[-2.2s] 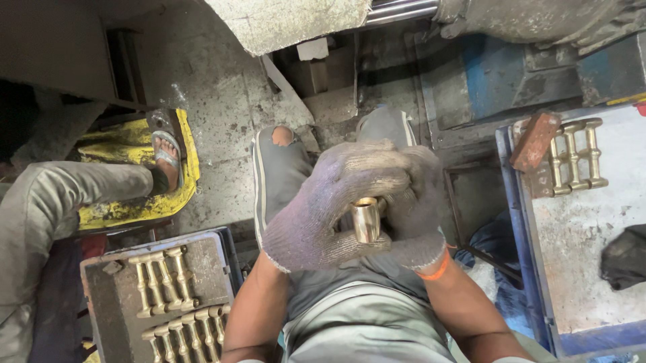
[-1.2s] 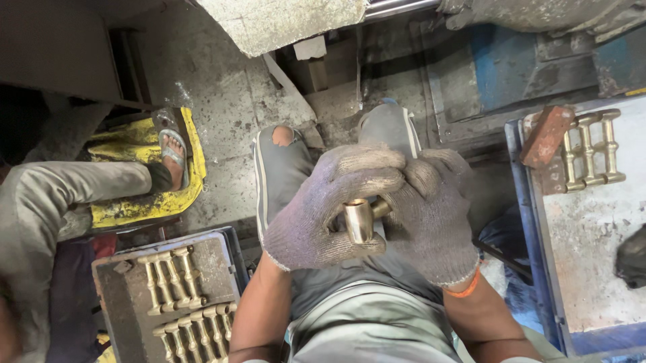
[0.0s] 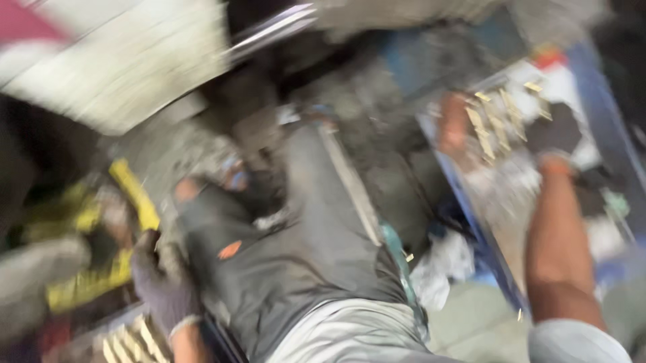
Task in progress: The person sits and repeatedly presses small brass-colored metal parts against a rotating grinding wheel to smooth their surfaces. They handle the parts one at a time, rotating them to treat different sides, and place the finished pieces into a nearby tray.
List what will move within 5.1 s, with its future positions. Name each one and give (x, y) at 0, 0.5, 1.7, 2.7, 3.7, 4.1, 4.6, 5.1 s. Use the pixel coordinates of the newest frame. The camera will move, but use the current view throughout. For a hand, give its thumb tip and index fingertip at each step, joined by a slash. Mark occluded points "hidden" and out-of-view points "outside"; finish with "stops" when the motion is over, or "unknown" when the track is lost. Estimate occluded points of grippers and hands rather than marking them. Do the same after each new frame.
brass faucet body: (540, 103) hidden hidden (503, 132) stops
brass faucet body: (150, 341) (102, 340) (187, 264) (219, 132) (195, 140) (222, 130) (214, 131) (212, 137)
left hand: (170, 241)/(153, 227) (149, 329)/(138, 324) (182, 285)/(170, 245) (203, 111)/(209, 108) (166, 144)/(158, 127) (234, 174)/(217, 146) (196, 156)/(193, 137) (181, 131)/(177, 113)
right hand: (539, 112)/(545, 110) (417, 106)/(421, 95) (237, 224)/(219, 217) (228, 170)/(228, 156) (245, 120)/(238, 122) (240, 94)/(234, 84) (244, 102)/(240, 87) (252, 149)/(247, 118)

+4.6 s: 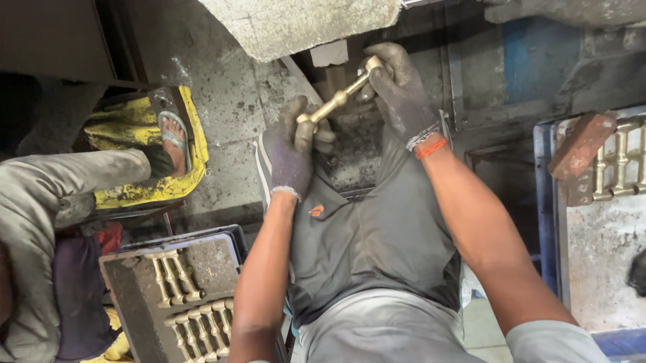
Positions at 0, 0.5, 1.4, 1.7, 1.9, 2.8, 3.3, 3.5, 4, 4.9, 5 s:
brass faucet body: (340, 98) (342, 102) (336, 100) (343, 105) (338, 99) (387, 138) (332, 105) (335, 101) (333, 99) (343, 102) (335, 99)
left hand: (307, 121)/(303, 99) (300, 91)/(297, 70) (301, 68)/(307, 84) (313, 141)/(305, 117) (314, 134)/(305, 108) (343, 156)/(339, 133) (311, 68)/(310, 63) (317, 68)/(317, 76) (309, 65)/(304, 58) (330, 143)/(326, 120) (315, 131)/(311, 110)
right hand: (371, 70)/(367, 52) (371, 124)/(378, 90) (368, 88)/(359, 101) (374, 89)/(373, 66) (365, 80)/(363, 60) (382, 153)/(367, 145) (329, 144)/(328, 126) (327, 140)/(324, 121) (353, 105)/(327, 120) (360, 70)/(356, 55) (359, 70)/(356, 54)

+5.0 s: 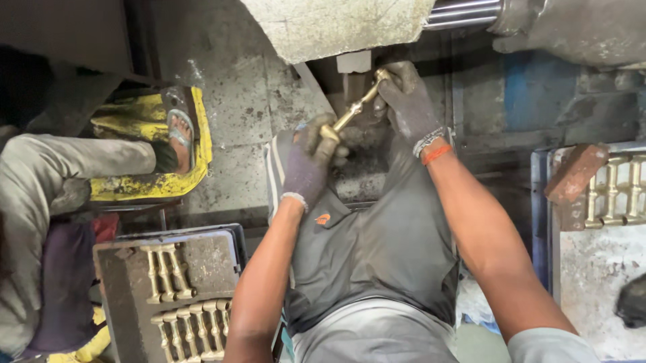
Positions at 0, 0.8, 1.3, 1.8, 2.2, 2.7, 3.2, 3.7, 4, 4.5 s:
brass faucet body: (355, 108) (376, 104) (380, 103) (376, 105) (372, 109) (371, 104) (379, 103) (377, 106) stops
left hand: (334, 136)/(332, 116) (339, 113)/(329, 80) (343, 109)/(332, 87) (336, 100)/(332, 95) (330, 97)/(333, 102) (327, 90)/(338, 119) (328, 104)/(329, 93) (338, 117)/(330, 88) (340, 108)/(332, 91) (332, 97)/(336, 104)
right hand: (381, 83)/(379, 68) (409, 97)/(409, 84) (405, 94)/(406, 91) (397, 95)/(403, 94) (393, 94)/(399, 92) (393, 90)/(398, 92) (403, 92)/(406, 91) (400, 101)/(401, 96) (402, 99)/(406, 96) (394, 97)/(401, 94)

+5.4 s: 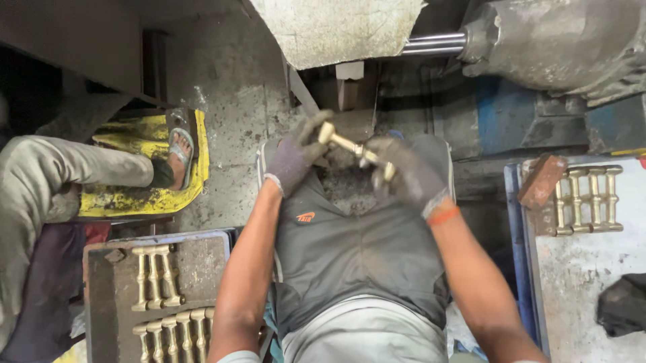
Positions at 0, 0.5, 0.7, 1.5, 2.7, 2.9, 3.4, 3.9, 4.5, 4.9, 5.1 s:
brass faucet body: (358, 150) (356, 120) (354, 121) (356, 123) (362, 124) (363, 127) (361, 119) (360, 120) (359, 123) (361, 121) (354, 152)
left hand: (328, 148)/(331, 115) (325, 129)/(319, 104) (325, 128)/(318, 104) (327, 121)/(320, 115) (330, 110)/(330, 128) (320, 121)/(323, 110) (326, 132)/(319, 108) (328, 118)/(329, 120) (323, 116)/(326, 130) (325, 107)/(330, 124) (328, 116)/(335, 127)
right hand: (382, 152)/(374, 146) (377, 114)/(376, 111) (376, 116)/(376, 112) (374, 117)/(379, 114) (380, 110)/(384, 113) (385, 117)/(388, 115) (379, 116)/(381, 108) (379, 116)/(385, 114) (376, 114)/(380, 111) (378, 113)/(382, 110) (366, 164)/(367, 143)

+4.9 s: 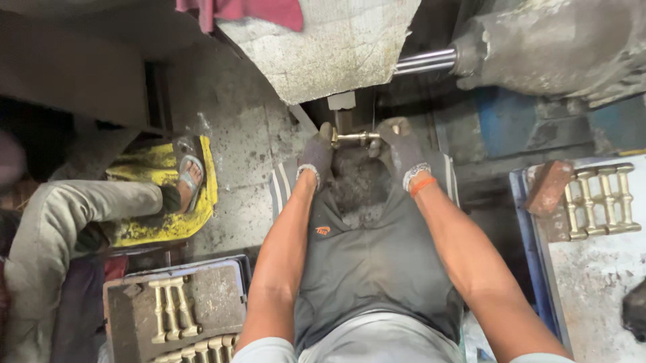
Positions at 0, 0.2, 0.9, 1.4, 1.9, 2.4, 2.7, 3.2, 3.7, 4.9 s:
brass faucet body: (363, 136) (357, 169) (349, 172) (347, 166) (357, 164) (353, 160) (349, 175) (354, 173) (349, 173) (348, 164)
left hand: (328, 123)/(333, 139) (331, 136)/(338, 145) (340, 149)/(350, 146) (335, 143)/(348, 145) (350, 155)/(360, 152) (346, 146)/(353, 147) (344, 171)/(349, 146) (343, 153)/(348, 146) (341, 148)/(352, 146) (341, 144)/(351, 148)
right hand: (380, 128)/(384, 124) (370, 181)/(370, 160) (336, 181)/(334, 172) (335, 167)/(336, 165) (348, 161)/(345, 159) (346, 161)/(344, 162) (339, 190)/(340, 185) (340, 184)/(342, 170) (338, 186)/(336, 173) (334, 175)/(333, 174)

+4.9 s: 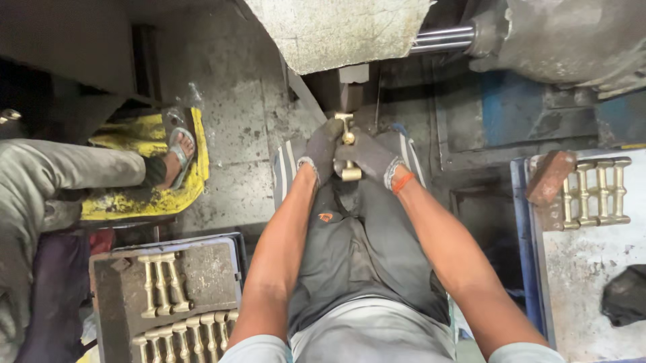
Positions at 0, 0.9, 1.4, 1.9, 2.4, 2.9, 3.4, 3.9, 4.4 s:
brass faucet body: (348, 142) (364, 187) (355, 183) (350, 155) (353, 156) (348, 153) (350, 145) (344, 187) (348, 157)
left hand: (342, 121)/(352, 126) (348, 157)/(356, 144) (338, 130)/(348, 131) (341, 132)/(347, 126) (340, 131)/(349, 133) (339, 130)/(347, 136) (342, 126)/(352, 132) (361, 162)/(350, 142) (340, 130)/(349, 123)
right hand: (334, 153)/(332, 153) (352, 162)/(349, 159) (342, 196)/(344, 185) (339, 166)/(335, 154) (341, 161)/(342, 158) (338, 151)/(338, 149) (340, 145)/(339, 145) (339, 213)/(334, 201) (331, 171)/(330, 159)

